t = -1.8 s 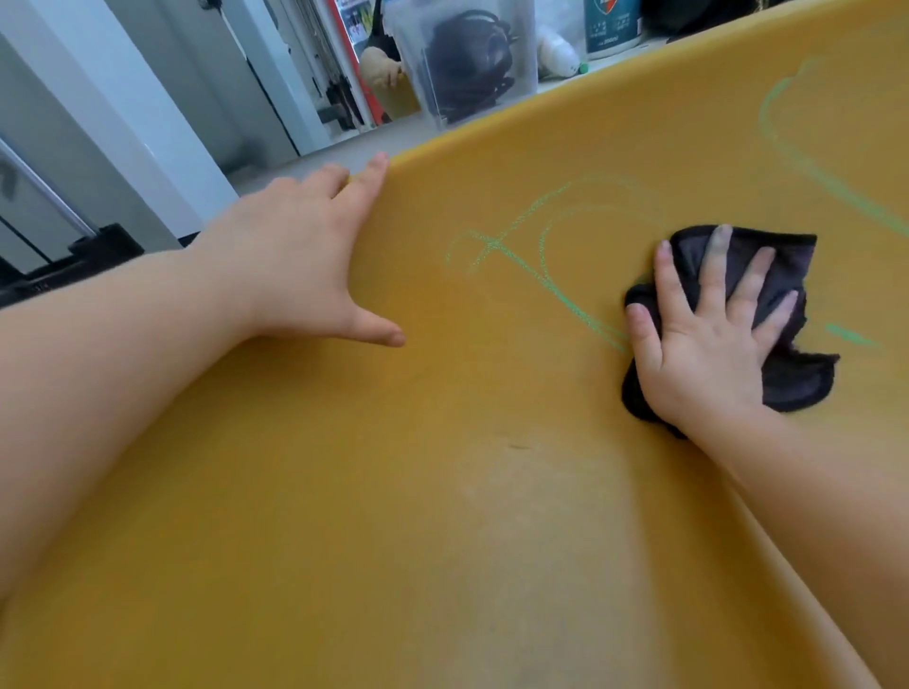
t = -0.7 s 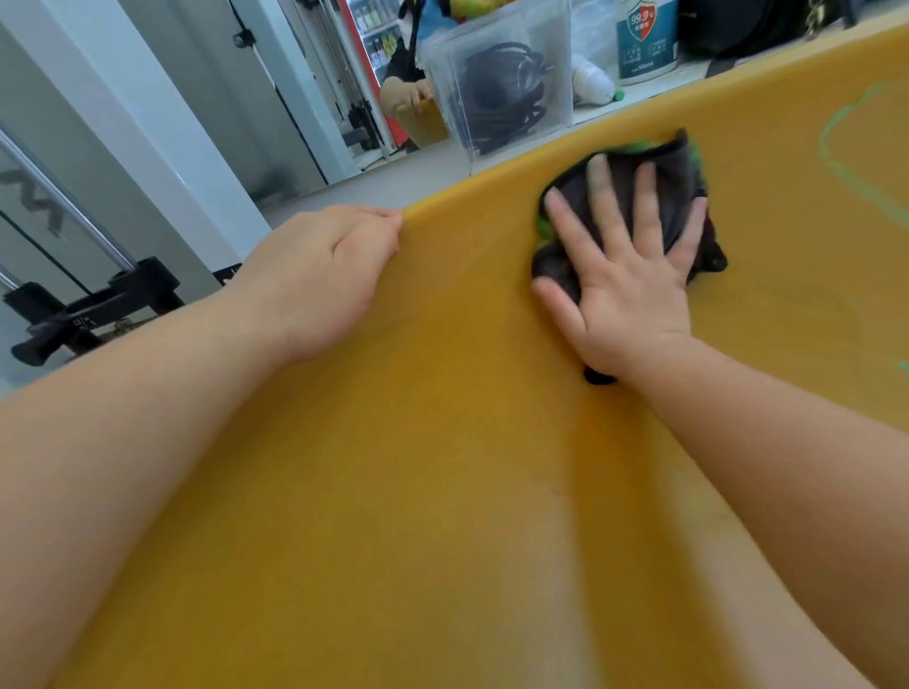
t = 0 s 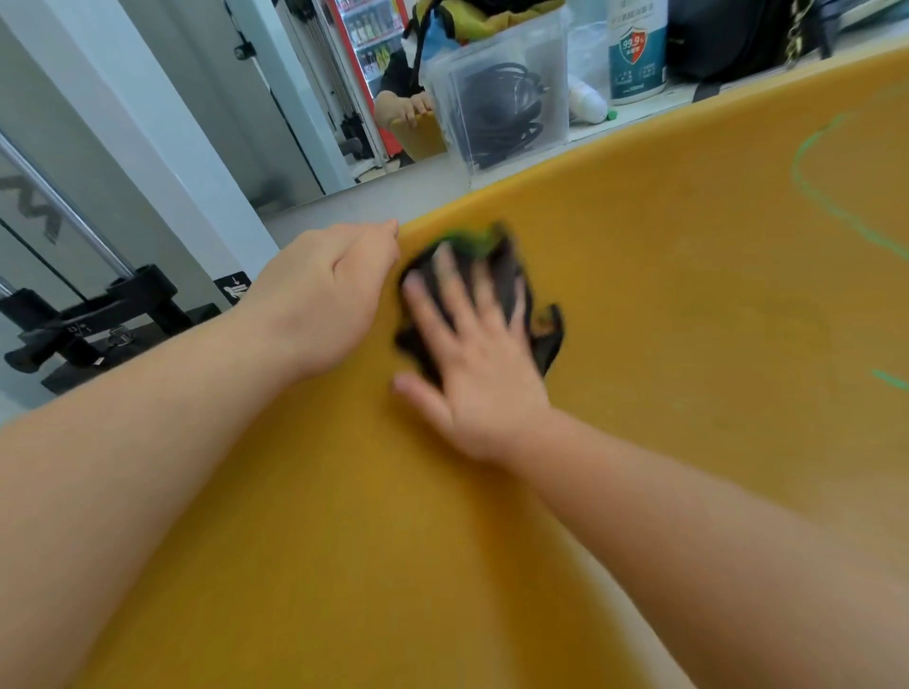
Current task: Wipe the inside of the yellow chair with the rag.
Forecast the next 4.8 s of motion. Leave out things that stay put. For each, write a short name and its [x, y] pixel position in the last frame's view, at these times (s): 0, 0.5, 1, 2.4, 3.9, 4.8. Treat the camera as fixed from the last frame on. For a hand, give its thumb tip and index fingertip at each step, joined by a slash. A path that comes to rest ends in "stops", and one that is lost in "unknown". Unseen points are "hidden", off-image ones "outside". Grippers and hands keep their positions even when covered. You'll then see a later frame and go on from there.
black and green rag: [473, 301] [728, 327] outside [679, 491] [492, 347] [682, 545]
left hand: [386, 232]/[406, 264] [432, 318]/[405, 215] [451, 358]/[405, 216] [312, 442]/[291, 273] [263, 503]/[287, 276] [552, 586]/[548, 407]
right hand: [396, 368]/[415, 278] [607, 338]/[668, 283] [761, 352]/[838, 319] [556, 505]/[610, 429] [433, 413]/[429, 330] [574, 605]/[599, 497]

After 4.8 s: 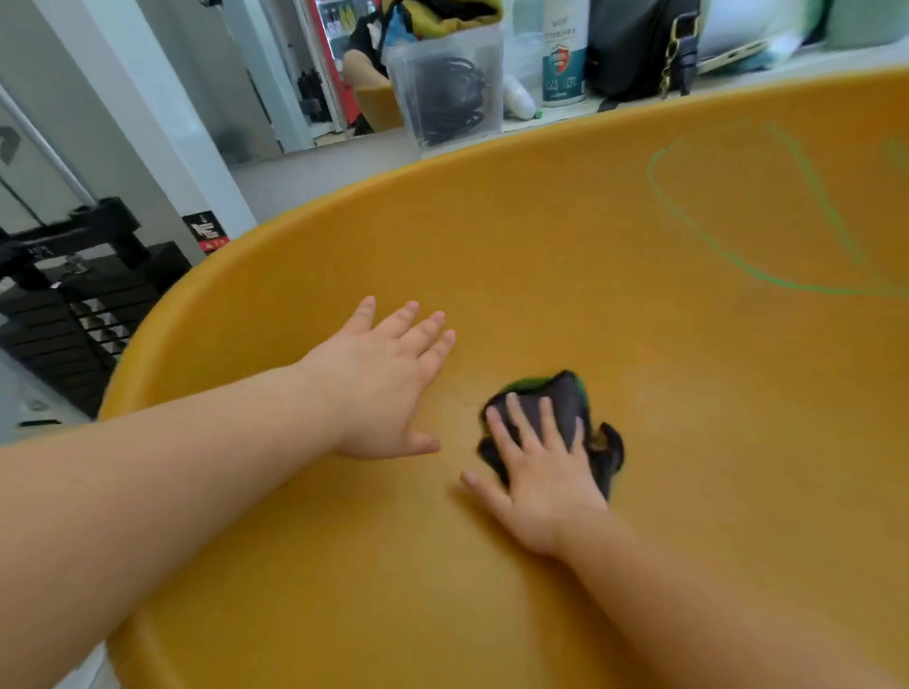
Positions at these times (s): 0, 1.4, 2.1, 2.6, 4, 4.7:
black and green rag: [547, 429] [835, 440] outside outside [783, 426] [883, 226]
left hand: [449, 434]/[459, 321] [666, 474]/[628, 390] [724, 508]/[677, 404] [757, 521]/[698, 430] [666, 455]/[628, 388] [658, 445]/[633, 400]
right hand: [469, 466]/[497, 402] [736, 471]/[747, 405] [905, 562]/[893, 452] [793, 407]/[832, 315] [751, 478]/[716, 408] [787, 209]/outside

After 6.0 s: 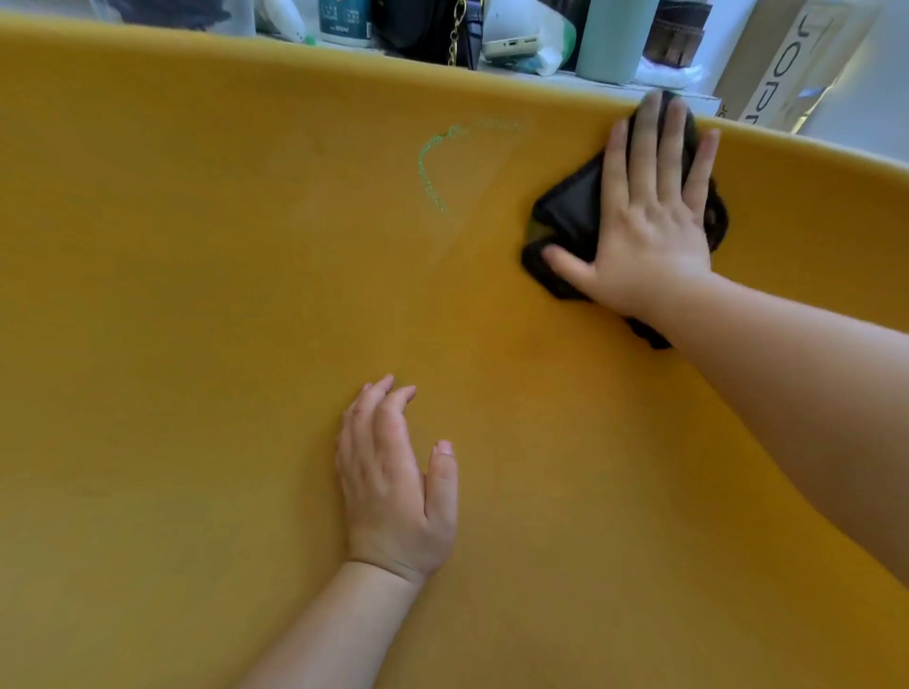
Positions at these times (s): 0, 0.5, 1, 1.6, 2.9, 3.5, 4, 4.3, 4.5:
black and green rag: [625, 220] [515, 477] [491, 178] [470, 173] [569, 381] [530, 411] outside [343, 435] [160, 486]
left hand: [435, 436]/[408, 392] [437, 430]/[404, 387] [304, 468]/[241, 379] [306, 463]/[231, 377] [244, 561]/[243, 445] [96, 591]/[102, 488] outside outside unknown
right hand: [543, 246]/[624, 124] [471, 536]/[467, 414] [399, 152]/[516, 57] [383, 141]/[484, 47] [490, 371]/[556, 315] [460, 440]/[495, 353] outside [295, 460]/[302, 374] [67, 472]/[180, 379]

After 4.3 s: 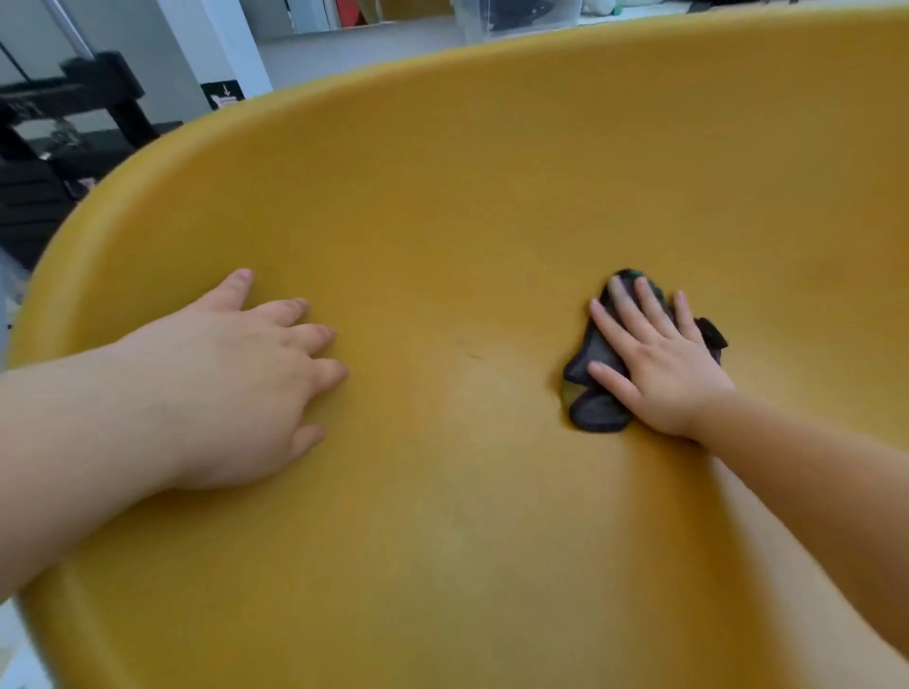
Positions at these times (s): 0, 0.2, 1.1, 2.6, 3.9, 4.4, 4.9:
black and green rag: [629, 348] [503, 360] [347, 289] [325, 193] outside outside outside
left hand: [339, 420]/[359, 354] [280, 434]/[266, 397] [44, 81]/[80, 37] [43, 117]/[76, 98] [852, 167]/[871, 21] outside [840, 505]/[843, 419]
right hand: [592, 359]/[597, 298] [465, 337]/[513, 292] [291, 262]/[346, 200] [288, 59]/[307, 114] outside outside outside

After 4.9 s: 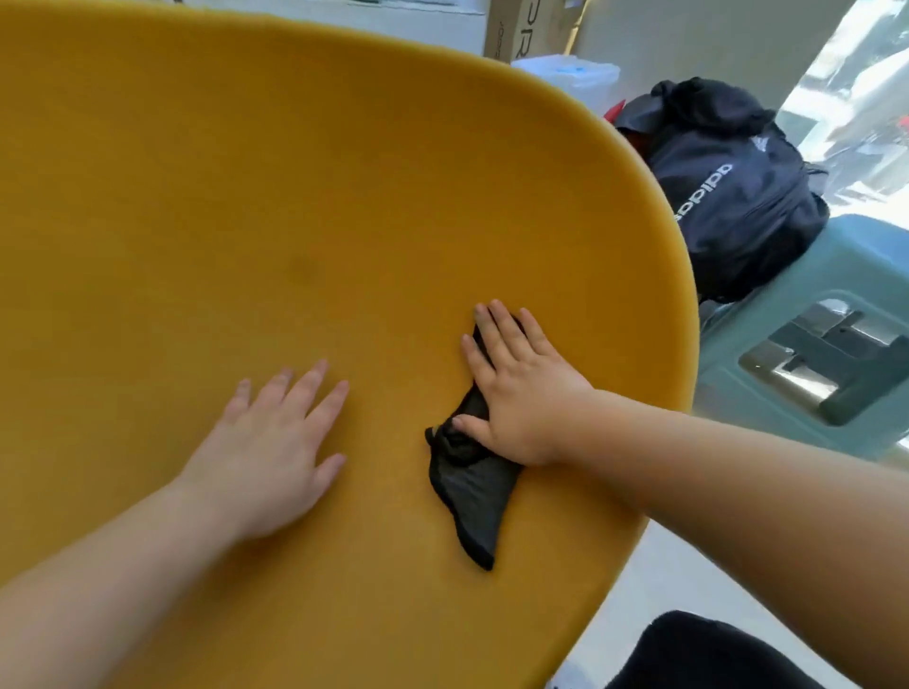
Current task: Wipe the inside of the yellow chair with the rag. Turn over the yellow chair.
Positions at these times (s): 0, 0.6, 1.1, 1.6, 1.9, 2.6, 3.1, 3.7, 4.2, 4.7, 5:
black and green rag: [477, 455] [440, 572] [304, 457] [351, 536] outside outside hidden hidden hidden hidden hidden
yellow plastic chair: [270, 369] [270, 369] [270, 369] [270, 369] [270, 369] [270, 369] [279, 379] [361, 379] [484, 509] [528, 464] [540, 441]
left hand: [347, 460]/[341, 383] [215, 503]/[191, 447] outside/[21, 654] outside unknown
right hand: [454, 414]/[468, 325] [372, 551]/[338, 471] [235, 438]/[286, 370] [282, 530]/[319, 442] outside/[39, 455] outside unknown

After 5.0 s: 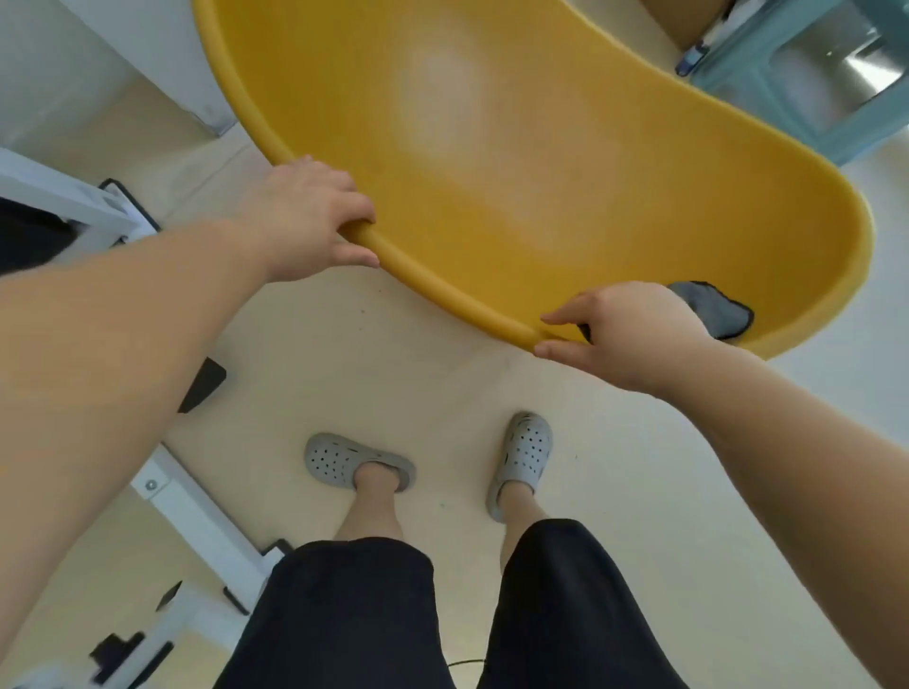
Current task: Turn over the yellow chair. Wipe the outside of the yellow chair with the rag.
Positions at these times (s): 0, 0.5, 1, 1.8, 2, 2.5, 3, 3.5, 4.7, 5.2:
black and green rag: [696, 311] [633, 250] [554, 56] [481, 109] [479, 94] [521, 107] outside [594, 84] outside [598, 20]
yellow plastic chair: [525, 149] [438, 150] [310, 125] [285, 79] [279, 78] [277, 91] [309, 81] stops
left hand: [385, 260]/[367, 222] [383, 316]/[341, 300] [378, 226]/[332, 240] [381, 114]/[340, 133] [379, 99]/[342, 117] [395, 99]/[352, 75] [652, 44]/outside [586, 79]/[581, 82] outside outside
right hand: [531, 349]/[537, 320] [536, 305]/[558, 309] [436, 145]/[445, 144] [405, 66]/outside [400, 52]/outside [534, 80]/[512, 54] outside [605, 98]/[595, 85] outside outside

